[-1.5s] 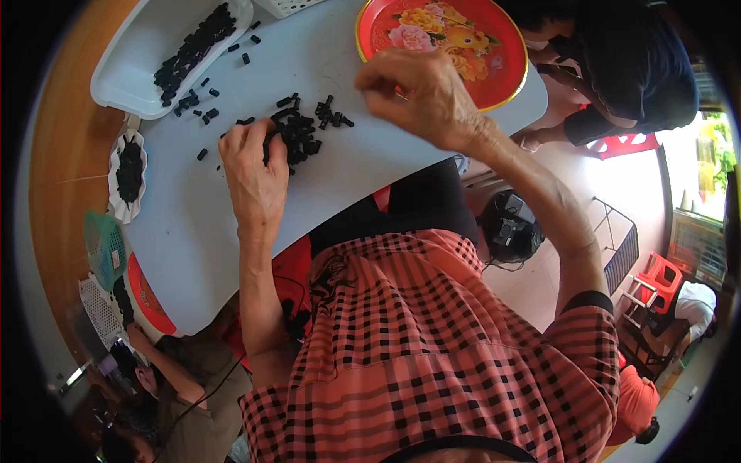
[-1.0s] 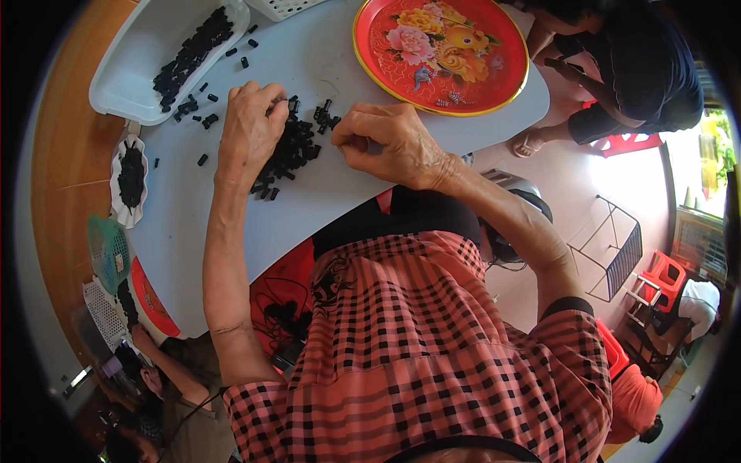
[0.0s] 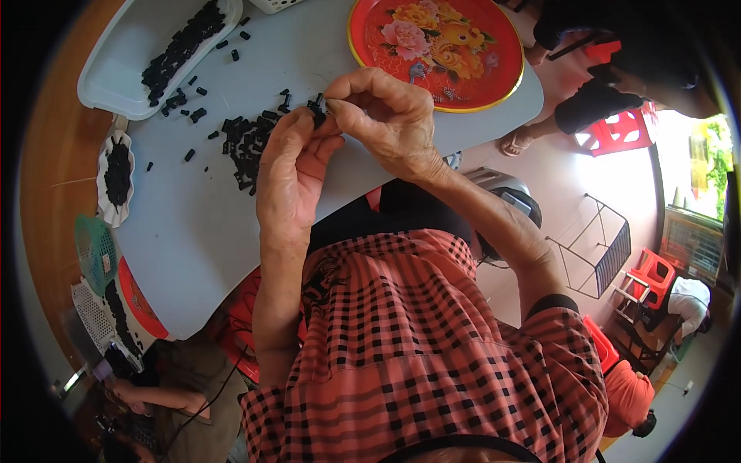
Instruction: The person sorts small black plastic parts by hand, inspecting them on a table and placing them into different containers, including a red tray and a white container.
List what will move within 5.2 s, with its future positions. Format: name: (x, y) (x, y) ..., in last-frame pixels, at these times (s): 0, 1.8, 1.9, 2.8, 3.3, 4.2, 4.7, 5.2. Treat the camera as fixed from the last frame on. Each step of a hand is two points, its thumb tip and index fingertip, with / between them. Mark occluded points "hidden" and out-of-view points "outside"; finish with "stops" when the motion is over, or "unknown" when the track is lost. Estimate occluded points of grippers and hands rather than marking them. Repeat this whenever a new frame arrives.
small black plastic tube: (315, 111) (302, 147) (301, 148) (297, 152) (279, 169) (286, 157) (290, 157) (312, 157)
left hand: (297, 117)/(311, 107) (307, 160)/(282, 120) (307, 159)/(282, 119) (300, 158)/(297, 150) (282, 173)/(291, 161) (286, 163)/(300, 155) (286, 163)/(302, 154) (304, 162)/(329, 158)
right hand: (333, 111)/(331, 99) (312, 149)/(309, 135) (312, 149)/(309, 136) (297, 133)/(300, 126) (290, 74)/(283, 72) (314, 103)/(312, 96) (353, 154)/(350, 143) (321, 132)/(309, 123)

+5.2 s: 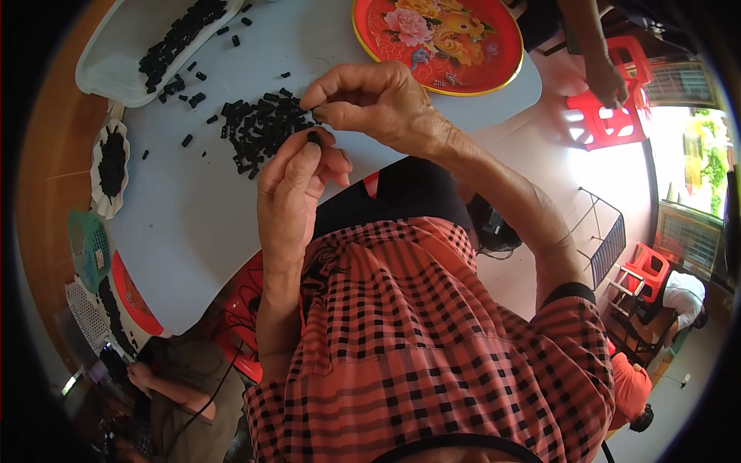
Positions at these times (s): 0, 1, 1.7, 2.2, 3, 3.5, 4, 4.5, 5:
small black plastic tube: (200, 75) (200, 75) (200, 75) (200, 75) (200, 75) (201, 88) (201, 83) (221, 129) (314, 114)
left hand: (306, 143)/(332, 140) (309, 132)/(338, 144) (303, 131)/(328, 128) (307, 125)/(322, 122) (276, 151)/(299, 132) (266, 151)/(282, 136) (263, 146)/(281, 133) (239, 141)/(221, 127) (309, 118)/(330, 109)
right hand: (324, 113)/(311, 104) (336, 123)/(323, 116) (333, 151)/(311, 114) (334, 145)/(321, 111) (220, 33)/(221, 22) (218, 75)/(212, 74) (211, 79)/(202, 81) (233, 127)/(237, 117) (386, 34)/(384, 28)

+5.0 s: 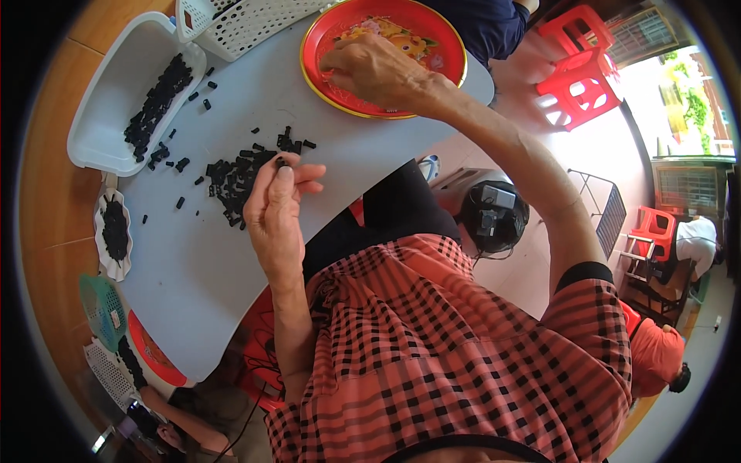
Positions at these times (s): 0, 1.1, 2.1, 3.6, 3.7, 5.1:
small black plastic tube: (281, 163) (288, 158) (262, 183) (287, 164) (283, 165) hidden
left hand: (279, 168)/(296, 156) (293, 158)/(302, 151) (263, 189)/(279, 177) (290, 169)/(291, 158) (282, 175)/(295, 165) (263, 191)/(287, 180)
right hand: (334, 74)/(331, 68) (297, 148)/(286, 149) (259, 163)/(252, 160) (296, 164)/(285, 149) (303, 170)/(283, 149) (231, 122)/(225, 114)

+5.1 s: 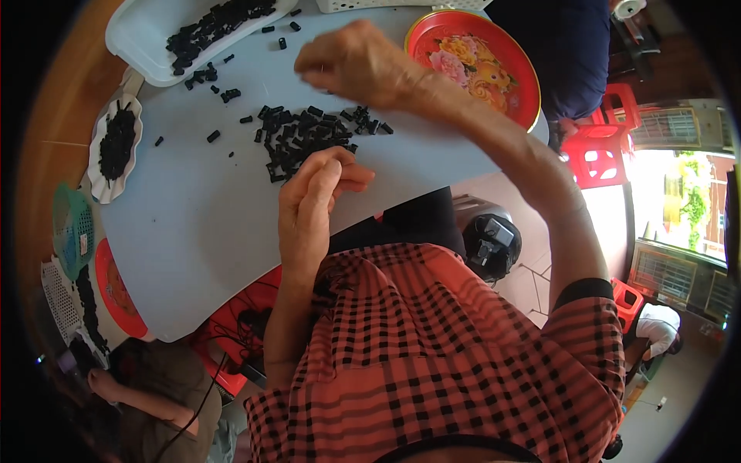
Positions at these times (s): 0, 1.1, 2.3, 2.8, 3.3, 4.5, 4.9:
small black plastic tube: hidden (368, 123) (391, 144) (349, 153) (353, 145) (389, 164) (388, 166)
left hand: (332, 159)/(355, 157) (375, 132)/(366, 120) (395, 148)/(401, 138) (346, 160)/(359, 148) (346, 153)/(364, 145) (378, 166)/(393, 170) (370, 161)/(395, 170)
right hand: (316, 72)/(311, 61) (393, 124)/(389, 133) (407, 139)/(394, 134) (351, 111)/(345, 105) (352, 125)/(344, 123) (395, 149)/(383, 141) (395, 154)/(384, 148)

